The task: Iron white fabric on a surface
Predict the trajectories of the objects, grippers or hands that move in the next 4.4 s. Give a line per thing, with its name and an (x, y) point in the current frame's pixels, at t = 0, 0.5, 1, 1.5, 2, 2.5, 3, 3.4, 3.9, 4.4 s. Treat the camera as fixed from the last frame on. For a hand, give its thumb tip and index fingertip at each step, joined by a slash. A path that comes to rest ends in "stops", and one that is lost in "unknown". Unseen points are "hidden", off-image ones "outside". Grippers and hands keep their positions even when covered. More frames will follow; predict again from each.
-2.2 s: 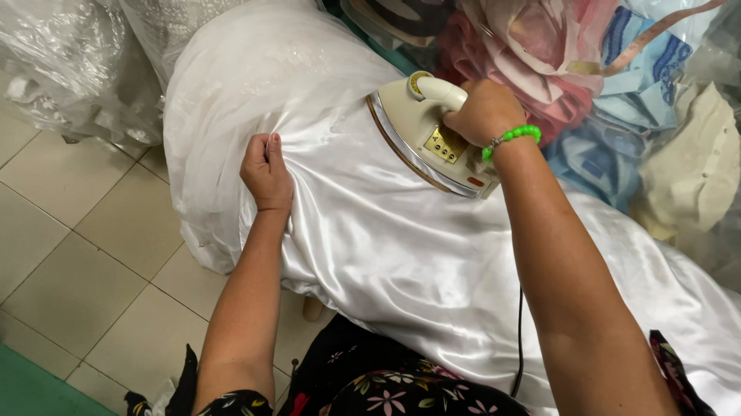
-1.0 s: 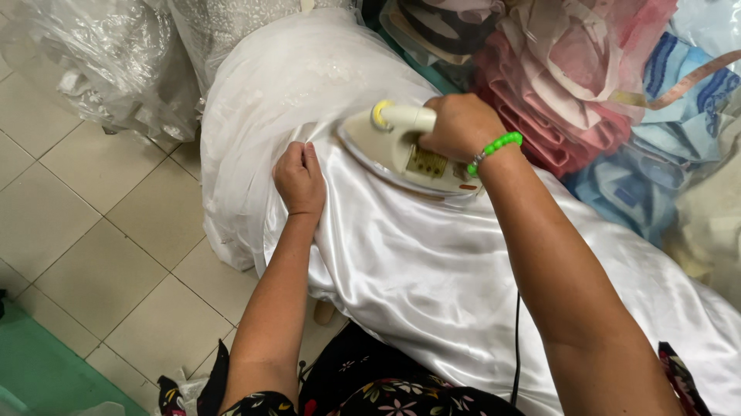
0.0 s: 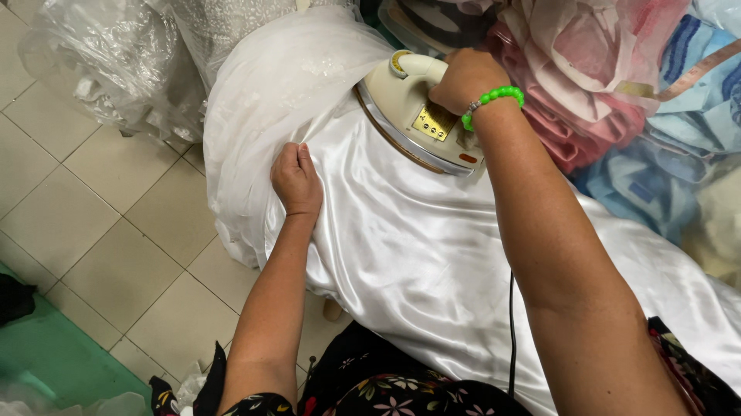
cream electric iron: (419, 116) (483, 137) (425, 268) (434, 181) (407, 201) (494, 194) (584, 265) (577, 324) (609, 345) (596, 357)
white satin dress: (411, 237) (421, 248) (464, 203) (431, 261) (432, 262) (433, 259) (445, 250) (459, 251) (471, 253) (476, 259)
left hand: (300, 146)/(303, 163) (300, 145)/(302, 160) (322, 158)/(310, 170) (310, 181)/(314, 189) (301, 184)/(284, 191) (347, 224)/(343, 216) (411, 270)/(409, 248) (411, 260)/(409, 250) (407, 250)/(407, 253) (402, 248)/(412, 249)
right hand: (442, 93)/(445, 83) (502, 113)/(526, 107) (449, 273)/(453, 244) (452, 169)/(460, 149) (427, 194)/(427, 172) (511, 187)/(522, 170) (608, 265)/(618, 252) (604, 329)/(608, 310) (640, 355)/(642, 338) (636, 376)/(631, 357)

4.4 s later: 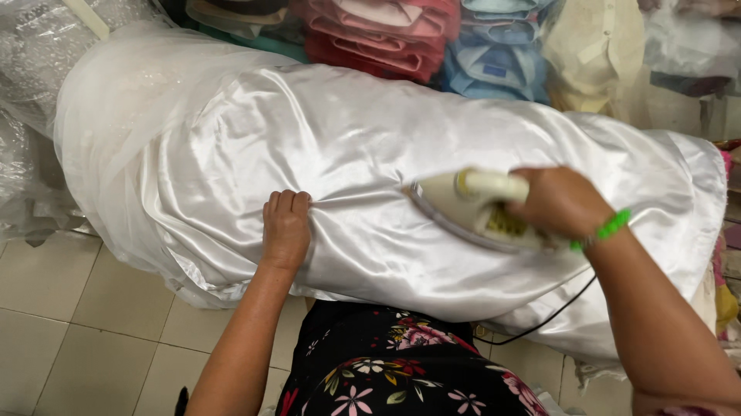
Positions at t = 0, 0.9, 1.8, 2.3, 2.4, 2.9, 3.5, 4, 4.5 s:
cream electric iron: (480, 211) (576, 172) (205, 136) (244, 180) (225, 171) (226, 161) (227, 121) (295, 198) (399, 254)
white satin dress: (365, 185) (347, 180) (280, 206) (309, 222) (302, 219) (303, 216) (295, 196) (321, 127) (346, 179)
left hand: (296, 206)/(305, 202) (389, 227)/(377, 201) (324, 252)/(327, 247) (323, 256)/(328, 249) (323, 256)/(328, 249) (323, 255)/(327, 252) (331, 254)/(332, 247) (259, 257)/(256, 248) (242, 219)/(241, 218)
right hand: (510, 208)/(506, 197) (609, 166)/(628, 154) (171, 113)/(207, 100) (235, 168)/(256, 150) (208, 159)/(236, 144) (200, 142)/(236, 131) (199, 91)/(232, 78) (280, 188)/(300, 163) (399, 248)/(408, 228)

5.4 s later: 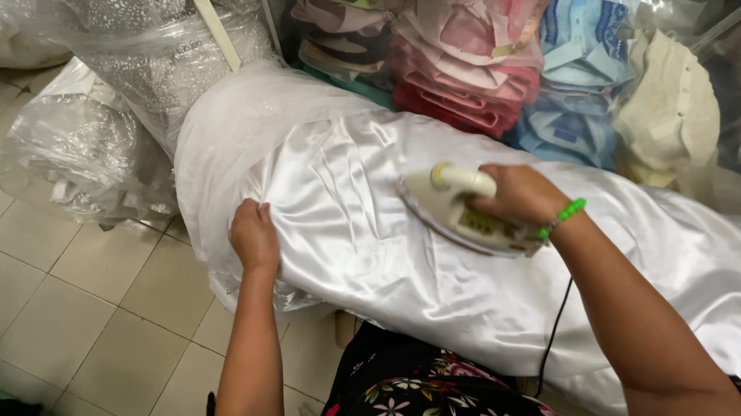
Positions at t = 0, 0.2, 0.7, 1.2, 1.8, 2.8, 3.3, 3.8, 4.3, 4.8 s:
cream electric iron: (469, 211) (434, 257) (372, 160) (326, 210) (348, 151) (407, 234) (367, 165) (358, 246) (355, 169) (343, 192)
white satin dress: (399, 237) (417, 202) (407, 241) (406, 259) (391, 232) (414, 188) (400, 237) (407, 190) (397, 244) (392, 251)
left hand: (265, 205)/(262, 212) (257, 209)/(253, 218) (258, 212)/(247, 221) (267, 255)/(275, 262) (264, 259)/(270, 261) (284, 284)/(290, 298) (278, 287)/(285, 296) stops
right hand: (468, 207)/(476, 184) (453, 269)/(436, 241) (382, 145)/(383, 127) (331, 203)/(324, 184) (350, 134)/(353, 125) (431, 236)/(417, 222) (382, 152)/(380, 144) (385, 248)/(375, 232) (371, 156)/(367, 146) (331, 186)/(345, 172)

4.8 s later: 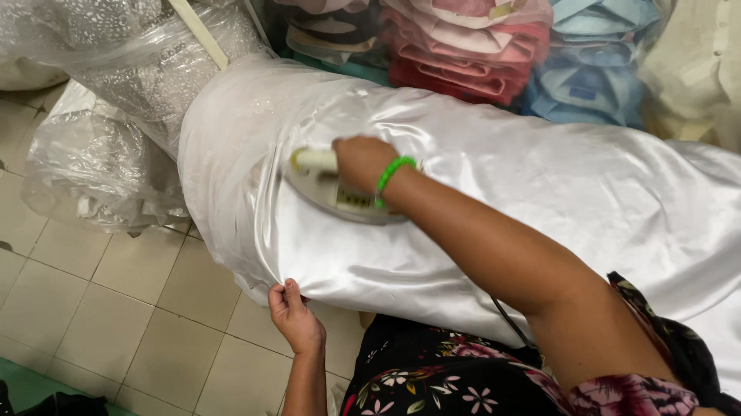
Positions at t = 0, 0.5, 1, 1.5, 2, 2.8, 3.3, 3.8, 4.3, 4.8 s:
cream electric iron: (340, 185) (476, 139) (403, 289) (588, 172) (459, 275) (616, 225) (528, 274) (640, 199) (623, 333) outside
white satin dress: (399, 237) (420, 221) (442, 208) (445, 219) (460, 206) (436, 220) (419, 216) (427, 214) (479, 213) (477, 210)
left hand: (287, 283)/(292, 291) (294, 279)/(302, 285) (299, 283)/(310, 286) (297, 283)/(304, 279) (315, 276)/(323, 279) (271, 282)/(270, 270) (222, 279)/(233, 287) (283, 263)/(248, 257) (494, 291)/(488, 242) (476, 274)/(464, 228)
right hand: (327, 180)/(340, 163) (490, 121)/(497, 112) (416, 302)/(409, 276) (619, 164)/(622, 154) (480, 292)/(467, 268) (646, 224)/(645, 205) (557, 288)/(543, 263) (670, 196)/(668, 178) (669, 368)/(662, 347) outside

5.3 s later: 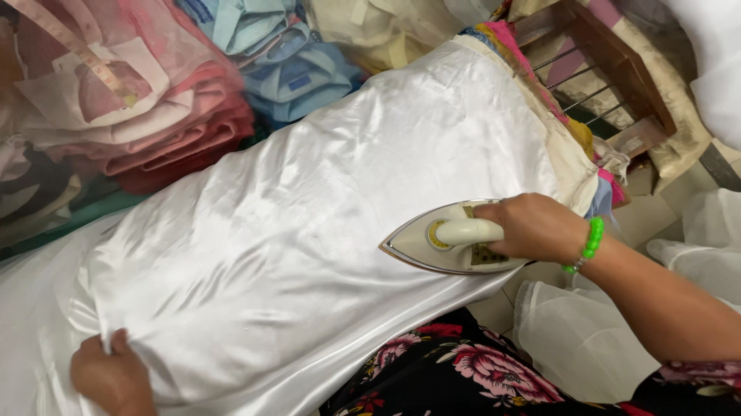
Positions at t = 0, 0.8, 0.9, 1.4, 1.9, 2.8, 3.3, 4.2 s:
cream electric iron: (457, 239) (441, 95) (445, 100) (501, 167) (461, 111) (454, 143) (470, 156) (431, 205)
white satin dress: (289, 254) (283, 244) (286, 243) (274, 245) stops
left hand: (118, 328)/(108, 341) (302, 300)/(283, 295) (315, 303)/(296, 296) (314, 316)/(298, 306) (313, 315)/(299, 306) (313, 310)/(301, 303) (314, 305)/(302, 300) (318, 303)/(309, 295)
right hand: (492, 244)/(479, 232) (448, 77)/(461, 60) (433, 76)/(461, 56) (513, 146)/(526, 108) (458, 85)/(467, 54) (449, 116)/(459, 83) (473, 131)/(488, 100) (449, 195)/(434, 155)

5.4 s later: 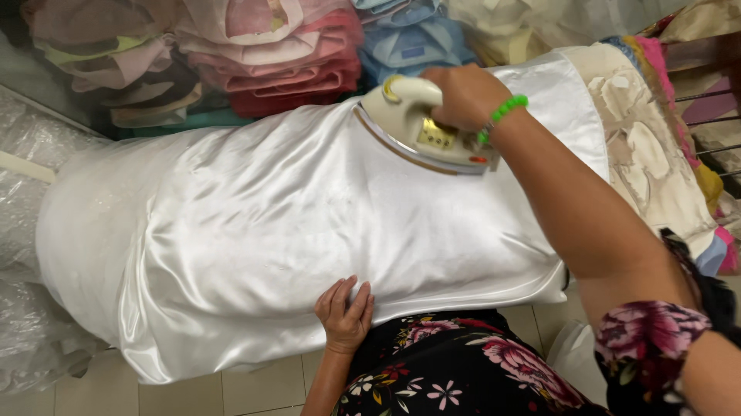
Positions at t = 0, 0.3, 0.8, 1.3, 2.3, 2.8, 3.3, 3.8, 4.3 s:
cream electric iron: (424, 127) (418, 198) (386, 218) (356, 204) (292, 249) (298, 187) (418, 243) (533, 143) (545, 252)
white satin dress: (318, 214) (316, 221) (309, 214) (317, 242) (341, 258) (334, 234) (313, 216) (324, 220) (334, 206)
left hand: (370, 295)/(369, 286) (346, 300)/(343, 296) (334, 304)/(330, 300) (315, 313)/(286, 318) (309, 317)/(312, 323) (306, 317)/(310, 326) stops
right hand: (442, 110)/(420, 91) (442, 193)/(409, 163) (406, 221)/(370, 187) (377, 202)/(340, 178) (299, 252)/(270, 236) (299, 177)/(283, 161) (447, 244)/(409, 209) (559, 133)/(551, 98) (581, 258)/(554, 213)

